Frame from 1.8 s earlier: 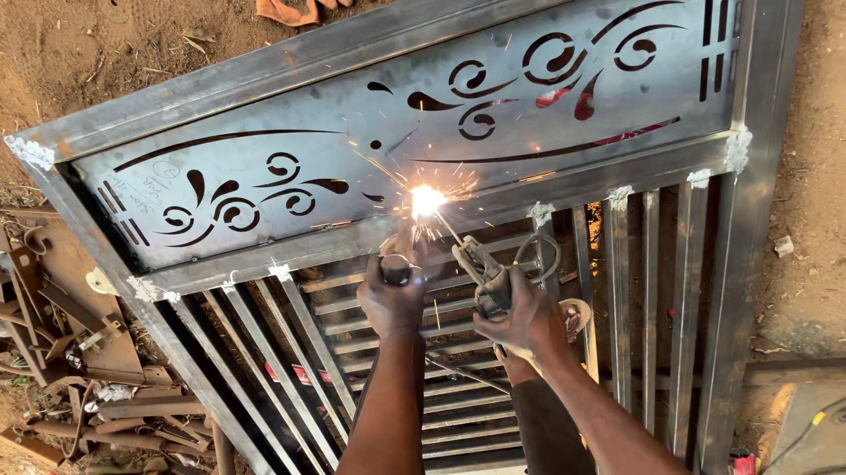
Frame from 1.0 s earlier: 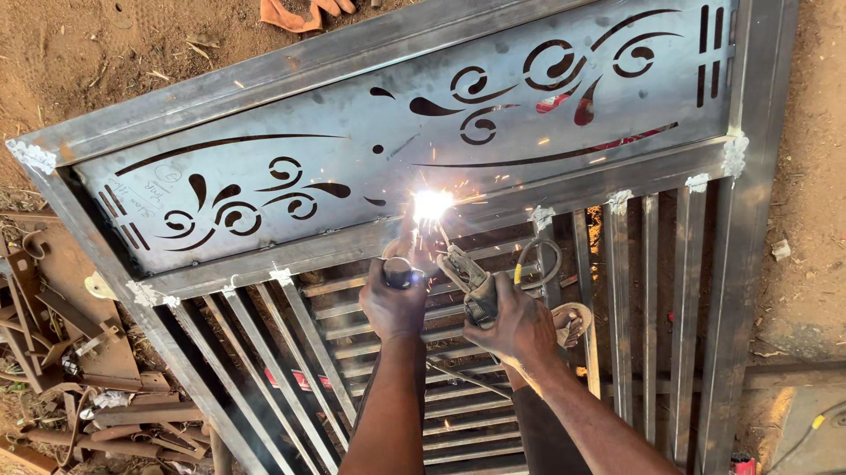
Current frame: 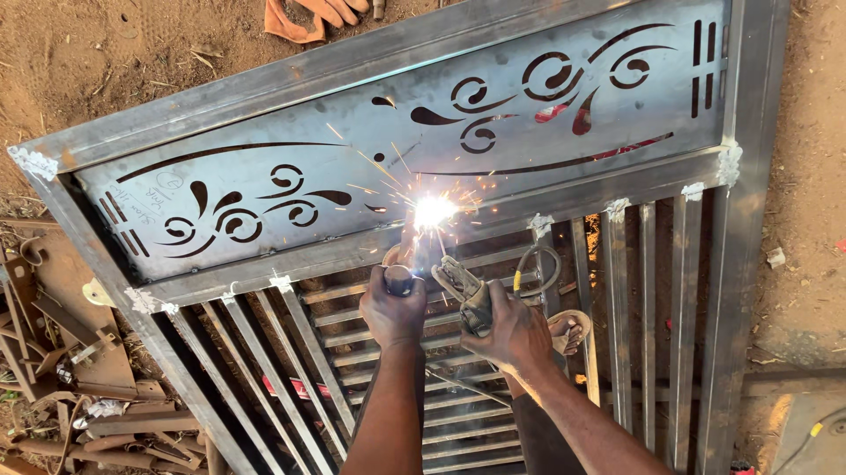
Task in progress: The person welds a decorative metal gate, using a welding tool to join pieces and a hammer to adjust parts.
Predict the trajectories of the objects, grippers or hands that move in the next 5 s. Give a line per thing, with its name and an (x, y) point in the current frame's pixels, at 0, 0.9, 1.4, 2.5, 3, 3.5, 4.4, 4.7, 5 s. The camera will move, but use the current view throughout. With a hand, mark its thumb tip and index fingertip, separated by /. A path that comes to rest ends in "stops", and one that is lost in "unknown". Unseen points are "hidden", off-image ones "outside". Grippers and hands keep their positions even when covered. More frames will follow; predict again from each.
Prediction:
hammer: (403, 260) (452, 244) (456, 246) (447, 247) stops
welding electrode holder with cable: (467, 292) (576, 278) (532, 282) (527, 271) (526, 267) (531, 260) (527, 264) stops
left hand: (417, 273)/(394, 274) (465, 269)/(438, 251) (464, 269)/(443, 264) (460, 269)/(435, 257) (464, 267)/(435, 268) (459, 268)/(432, 257) stops
right hand: (464, 341)/(491, 294) (549, 323)/(588, 286) (516, 322)/(549, 278) (509, 318)/(543, 270) (512, 313)/(544, 260) (510, 304)/(545, 262) (511, 308)/(549, 260) stops

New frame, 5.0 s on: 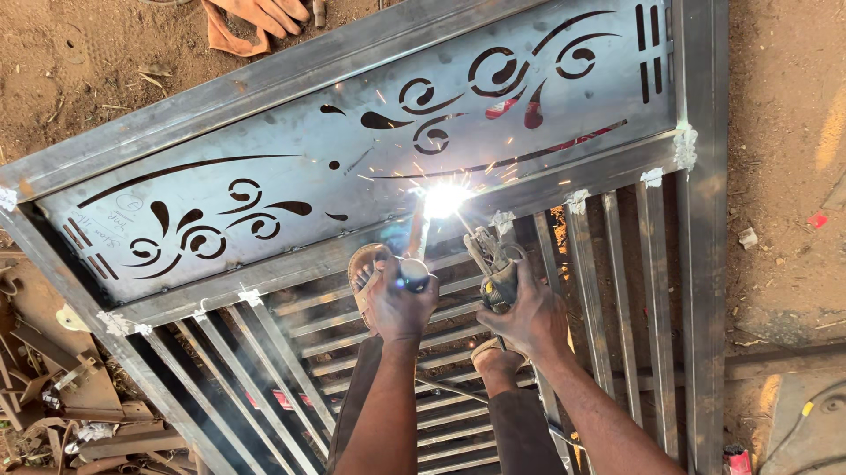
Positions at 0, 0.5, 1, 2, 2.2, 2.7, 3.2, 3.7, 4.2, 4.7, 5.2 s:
hammer: (415, 248) (418, 252) (443, 242) (480, 230) (479, 230) (476, 231) stops
welding electrode holder with cable: (493, 267) (493, 266) (563, 269) (555, 251) (551, 259) (540, 253) (538, 254) (535, 250) stops
left hand: (430, 276)/(402, 261) (434, 275)/(407, 265) (452, 269)/(431, 263) (495, 261)/(473, 254) (495, 259)/(469, 257) (492, 259)/(468, 255) (492, 262)/(469, 252) (493, 262)/(469, 257) (492, 262)/(466, 255) (490, 265)/(464, 266) (487, 265)/(460, 255)
right hand: (480, 313)/(516, 256) (478, 310)/(516, 255) (528, 307)/(573, 277) (535, 294)/(574, 253) (533, 298)/(570, 255) (528, 296)/(559, 260) (525, 299)/(562, 253) (520, 296)/(556, 254) stops

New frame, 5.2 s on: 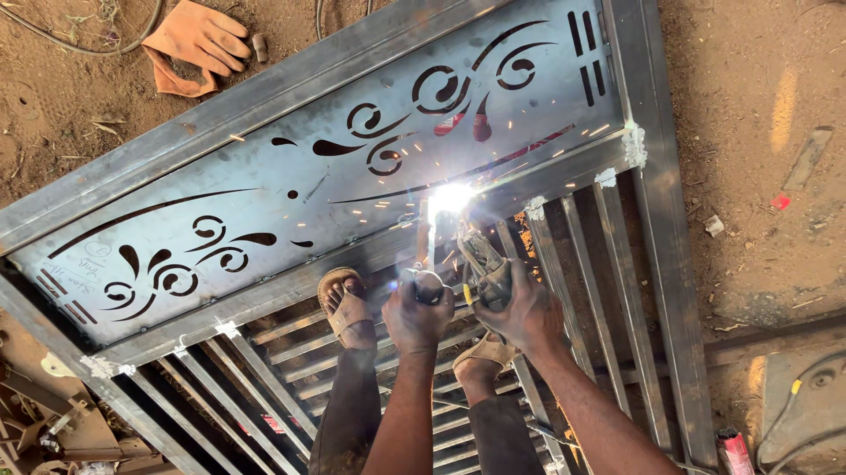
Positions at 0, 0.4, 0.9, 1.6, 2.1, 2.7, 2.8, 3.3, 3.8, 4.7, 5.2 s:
hammer: (426, 256) (426, 257) (426, 260) (496, 211) (510, 209) stops
welding electrode holder with cable: (485, 265) (484, 263) (486, 265) (579, 254) (571, 233) (566, 230) (566, 230) (560, 229) stops
left hand: (444, 286)/(417, 279) (443, 286)/(417, 280) (445, 288)/(423, 285) (507, 239)/(484, 221) (528, 232)/(502, 220) (535, 240)/(510, 227) (537, 236)/(512, 224) (537, 237)/(516, 220) (537, 233)/(513, 221) (539, 240)/(513, 198) (534, 239)/(512, 225)
right hand: (476, 308)/(509, 266) (475, 306)/(509, 269) (475, 307)/(510, 269) (553, 294)/(594, 259) (554, 275)/(584, 242) (552, 270)/(584, 232) (551, 270)/(581, 235) (547, 271)/(579, 232) (549, 268)/(582, 229) (543, 262)/(580, 226) (540, 264)/(580, 218)

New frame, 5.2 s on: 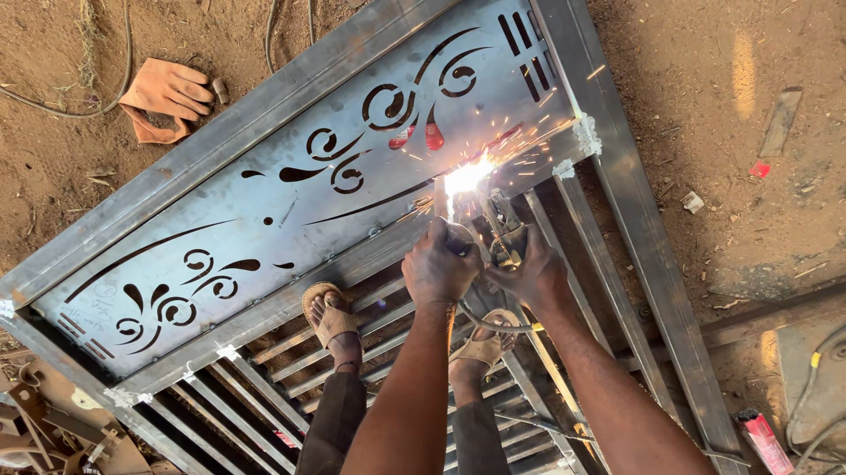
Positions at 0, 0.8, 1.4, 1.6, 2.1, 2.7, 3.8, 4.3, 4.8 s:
hammer: (447, 218) (445, 221) (447, 221) (449, 218) (455, 222) (501, 188) (506, 195) (509, 192) (511, 188)
welding electrode holder with cable: (504, 231) (499, 231) (499, 232) (501, 231) (535, 252) (594, 217) (567, 218) stops
left hand: (470, 247)/(448, 233) (470, 249)/(447, 236) (481, 252)/(453, 244) (488, 253)/(456, 243) (474, 250)/(453, 242) (516, 210)/(491, 208) (530, 203)/(515, 200) (533, 209)/(503, 208) (539, 206)/(507, 209)
right hand: (487, 270)/(528, 225) (472, 270)/(522, 237) (478, 263)/(515, 245) (484, 264)/(521, 230) (512, 295)/(567, 254) (582, 256)/(615, 213) (570, 246)/(588, 209) (564, 260)/(591, 200) (562, 259)/(585, 207)

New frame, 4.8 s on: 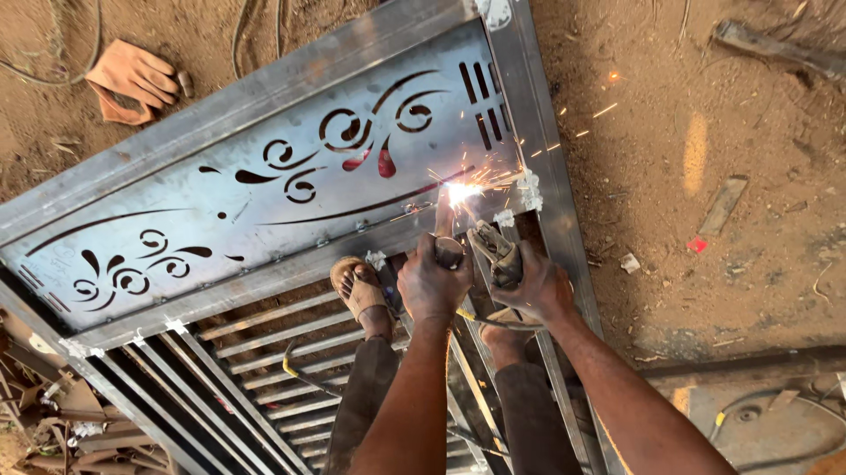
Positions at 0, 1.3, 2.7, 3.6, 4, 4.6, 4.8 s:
hammer: (446, 231) (446, 228) (445, 231) (445, 228) (447, 222) (454, 198) (453, 187)
welding electrode holder with cable: (498, 253) (495, 247) (491, 246) (491, 240) (502, 239) (543, 228) (543, 224)
left hand: (470, 252)/(439, 251) (470, 247)/(440, 246) (471, 251)/(443, 250) (472, 250)/(444, 247) (470, 249)/(449, 245) (472, 212)/(445, 214) (466, 179)/(442, 192)
right hand: (494, 293)/(522, 245) (490, 286)/(516, 239) (487, 286)/(511, 237) (489, 283)/(513, 226) (490, 274)/(519, 236) (519, 260)/(554, 231) (523, 260)/(557, 226)

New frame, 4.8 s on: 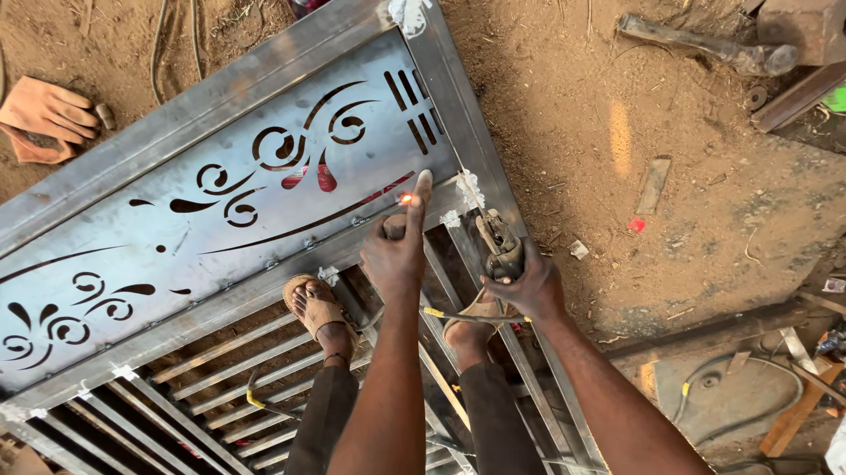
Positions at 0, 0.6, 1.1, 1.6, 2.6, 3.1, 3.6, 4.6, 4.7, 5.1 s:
hammer: (410, 211) (428, 203) (432, 209) (434, 209) (434, 209) (436, 209) (435, 206) (439, 123) (451, 116) (474, 116)
welding electrode holder with cable: (500, 244) (486, 250) (483, 248) (484, 248) (478, 245) (479, 242) (480, 239) (483, 240) (476, 230) (469, 219)
left hand: (421, 202)/(401, 218) (442, 194)/(419, 216) (450, 206)/(424, 218) (450, 207)/(423, 222) (454, 206)/(426, 222) (455, 206)/(429, 223) (454, 205)/(431, 222) (451, 113)/(421, 149) (470, 116)/(439, 143) (499, 114)/(468, 133)
right hand: (484, 281)/(512, 245) (477, 286)/(503, 254) (475, 285)/(503, 251) (475, 285)/(503, 250) (470, 282)/(497, 249) (469, 278)/(494, 248) (467, 276)/(491, 247) (485, 271)/(503, 239) (480, 261)/(502, 235) (476, 249)/(493, 210)

